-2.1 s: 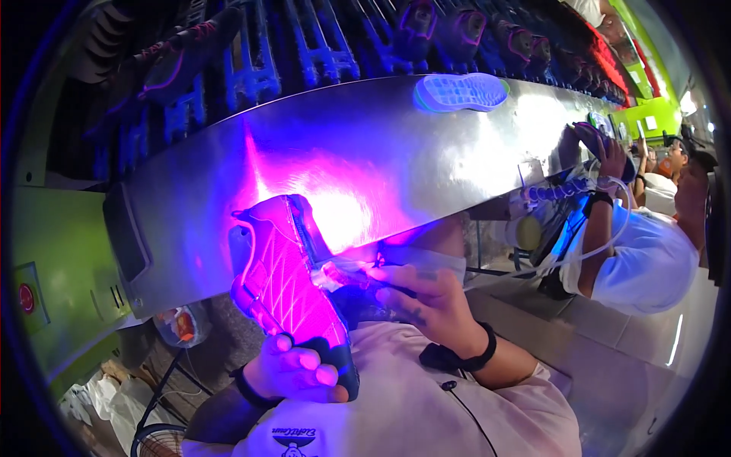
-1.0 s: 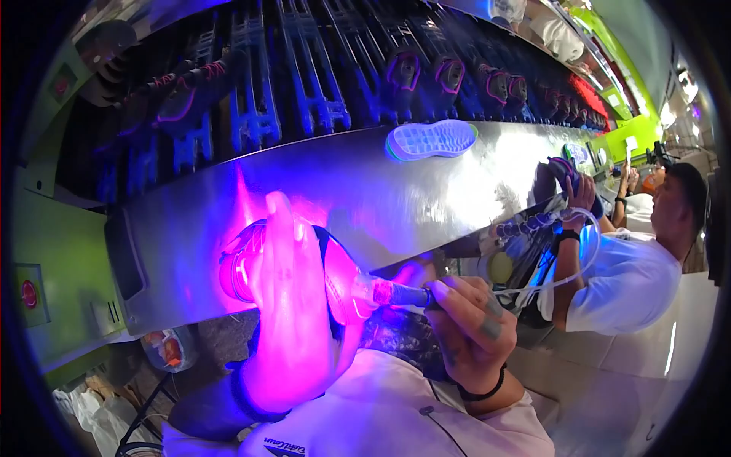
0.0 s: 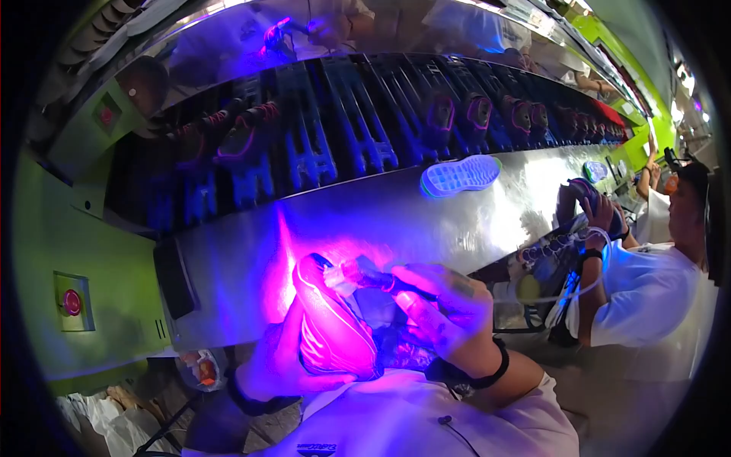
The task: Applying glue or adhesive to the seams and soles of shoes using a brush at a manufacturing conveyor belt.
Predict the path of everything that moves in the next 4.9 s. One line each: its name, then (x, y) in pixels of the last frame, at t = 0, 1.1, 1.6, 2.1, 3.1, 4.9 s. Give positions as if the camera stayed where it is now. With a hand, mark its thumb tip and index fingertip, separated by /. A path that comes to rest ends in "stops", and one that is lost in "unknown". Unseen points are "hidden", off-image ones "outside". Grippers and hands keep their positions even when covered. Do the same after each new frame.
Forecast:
glue brush: (375, 278) (392, 299) (399, 306) (411, 326) (397, 324) (425, 309)
black sneaker with pink trim: (333, 320) (335, 319) (340, 318) (344, 324) (308, 303) (336, 353)
left hand: (350, 384)/(323, 290) (351, 382)/(310, 280) (356, 370)/(310, 278) (356, 364)/(312, 282) (298, 305)/(273, 263) (389, 235)/(405, 223)
right hand: (405, 301)/(400, 270) (416, 322)/(410, 292) (416, 332)/(415, 303) (425, 345)/(425, 320) (426, 344)/(419, 318) (444, 321)/(441, 296)

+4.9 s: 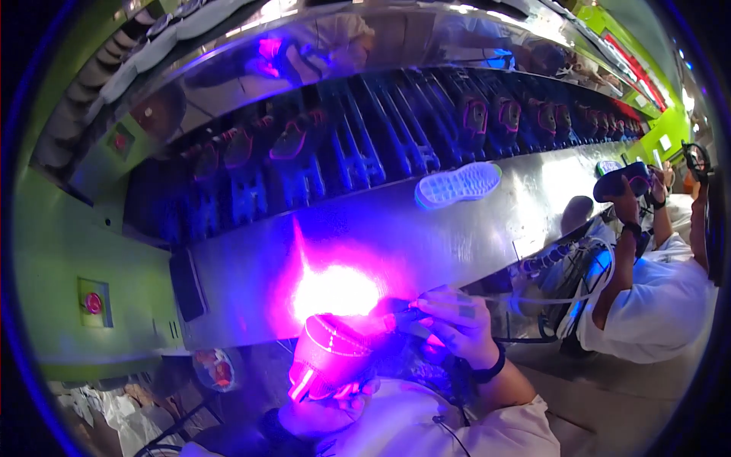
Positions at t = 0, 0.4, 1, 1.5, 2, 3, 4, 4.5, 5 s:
glue brush: (405, 316) (431, 224) (438, 222) (444, 227) (398, 242) (358, 292) (355, 334) (381, 356) (405, 352)
black sneaker with pink trim: (331, 354) (355, 203) (409, 139) stops
black sneaker with pink trim: (295, 137) (295, 137) (332, 118) (355, 143) stops
black sneaker with pink trim: (240, 145) (240, 145) (240, 145) (271, 152) (255, 228) (326, 347) (319, 353) (323, 342) (331, 323)
left hand: (375, 248)/(397, 236) (324, 208)/(331, 184) (325, 131)/(315, 101) (334, 111)/(323, 95) (303, 244)/(254, 189) (342, 420)/(362, 430) (351, 399)/(332, 427) (346, 392)/(327, 373) (368, 348)/(315, 301)
right hand: (426, 329)/(419, 305) (437, 250)/(433, 231) (446, 243)/(443, 227) (452, 242)/(449, 228) (407, 262)/(406, 237) (367, 303)/(370, 288) (374, 346)/(369, 325) (406, 375)/(398, 351) (425, 367)/(421, 342)

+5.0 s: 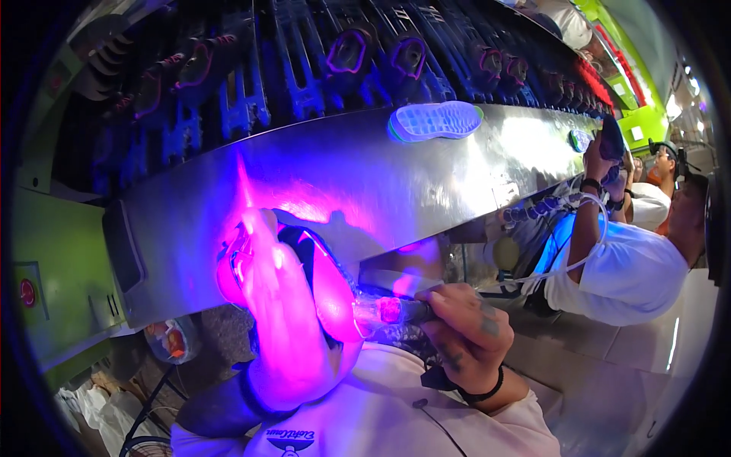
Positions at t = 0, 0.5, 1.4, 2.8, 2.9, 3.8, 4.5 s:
glue brush: (402, 310) (368, 244) (314, 269) (337, 319) (337, 319) (369, 332) (370, 329)
black sneaker with pink trim: (299, 278) (253, 217) (270, 305) (241, 300) (241, 299) (260, 340) (272, 347)
left hand: (353, 309)/(284, 246) (310, 267)/(229, 144) (293, 385)/(231, 264) (236, 330)/(199, 254) (231, 322)/(195, 252) (182, 308)/(248, 288) (234, 344)/(298, 350)
right hand: (426, 327)/(427, 296) (381, 265)/(383, 233) (359, 300)/(349, 256) (368, 341)/(359, 313) (372, 341)/(361, 312) (423, 324)/(409, 318) (397, 327)/(393, 310)

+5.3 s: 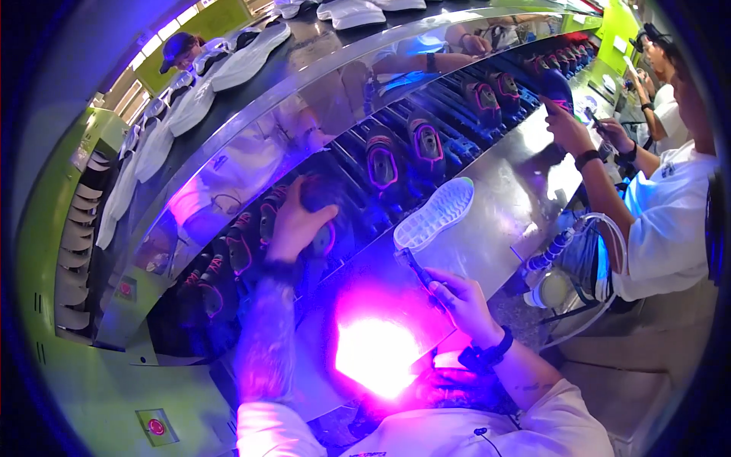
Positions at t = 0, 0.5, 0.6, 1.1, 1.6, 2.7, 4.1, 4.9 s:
glue brush: (420, 272) (420, 276) (418, 275) (414, 274) (396, 325) (385, 381) (418, 409) (373, 359)
black sneaker with pink trim: (322, 211) (346, 204) stops
black sneaker with pink trim: (272, 217) (290, 203) (304, 222) (292, 278) stops
black sneaker with pink trim: (239, 249) (239, 249) (239, 249) (238, 244) (310, 399) (362, 406) (350, 400) (311, 366)
left hand: (332, 210)/(305, 174) (300, 216)/(281, 193) (317, 229)/(295, 203) (242, 240)/(235, 240) (354, 413)/(295, 378) (405, 456)/outside (385, 412)/(346, 404) (338, 391)/(268, 334)
right hand: (432, 288)/(425, 273) (433, 292)/(427, 277) (431, 293)/(424, 277) (428, 291)/(421, 275) (414, 332)/(404, 314) (404, 392)/(396, 375) (439, 421)/(428, 403) (385, 377)/(372, 359)

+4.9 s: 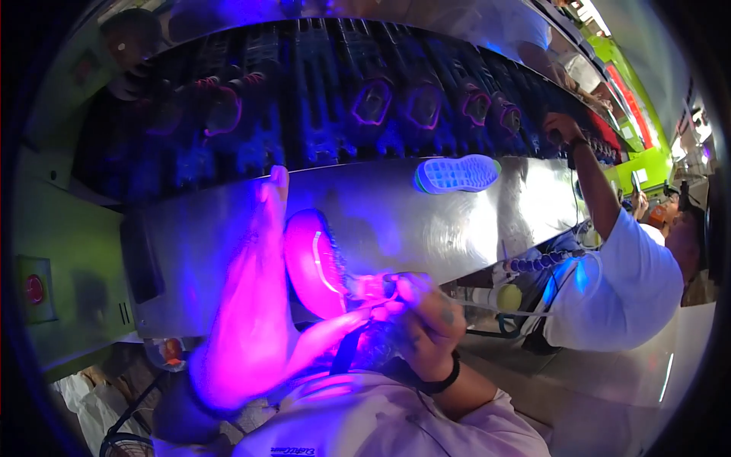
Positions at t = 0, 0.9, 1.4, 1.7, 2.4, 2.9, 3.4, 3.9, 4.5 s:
glue brush: (386, 286) (359, 320) (374, 339) (375, 341) (356, 348) (378, 352) (394, 347) (425, 374) (399, 352)
black sneaker with pink trim: (306, 268) (305, 331) (305, 340) (306, 349) (288, 340) (272, 317) (295, 337) (309, 366) (294, 365)
left hand: (331, 316)/(277, 191) (316, 409)/(276, 303) (321, 407)/(271, 294) (320, 409)/(268, 307) (293, 385)/(245, 295) (261, 337)/(228, 279) (242, 322)/(259, 288) (242, 352)/(309, 340) (287, 391)/(331, 381)
right hand: (387, 313)/(391, 285) (395, 346)/(389, 312) (392, 365)/(394, 339) (396, 364)/(398, 338) (388, 370)/(387, 345) (404, 371)/(399, 346) (430, 360)/(431, 342) (467, 362)/(470, 366) (428, 352)/(431, 338)

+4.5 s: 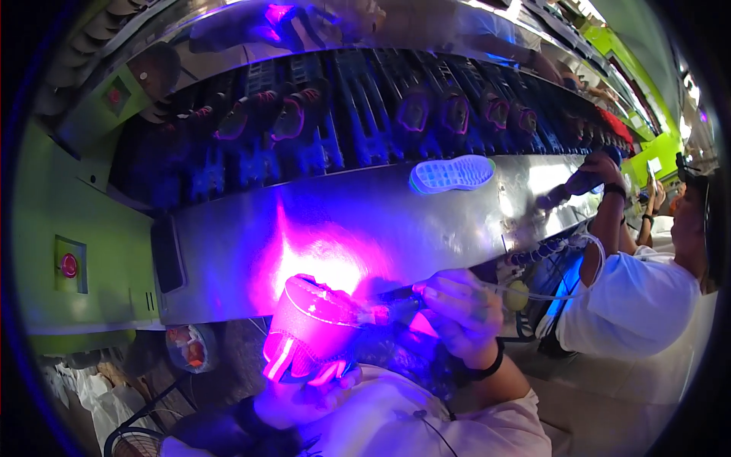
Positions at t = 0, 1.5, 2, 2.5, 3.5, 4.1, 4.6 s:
glue brush: (397, 310) (426, 213) (429, 216) (383, 255) (350, 295) (348, 311) (374, 333)
black sneaker with pink trim: (311, 331) (388, 117) stops
black sneaker with pink trim: (294, 115) (335, 100) (336, 122) stops
black sneaker with pink trim: (239, 118) (239, 118) (260, 76) (279, 301) (309, 330) (306, 331) (310, 317)
left hand: (301, 349)/(342, 347) (329, 134)/(316, 98) (243, 109)/(237, 106) (312, 347)/(271, 287) (334, 403)/(355, 407) (328, 406)/(345, 405) (341, 370)/(321, 360)
right hand: (424, 314)/(423, 295) (434, 231)/(432, 219) (434, 230)/(432, 218) (391, 270)/(389, 245) (365, 315)/(360, 295) (368, 325)/(363, 303) (399, 355)/(393, 331)

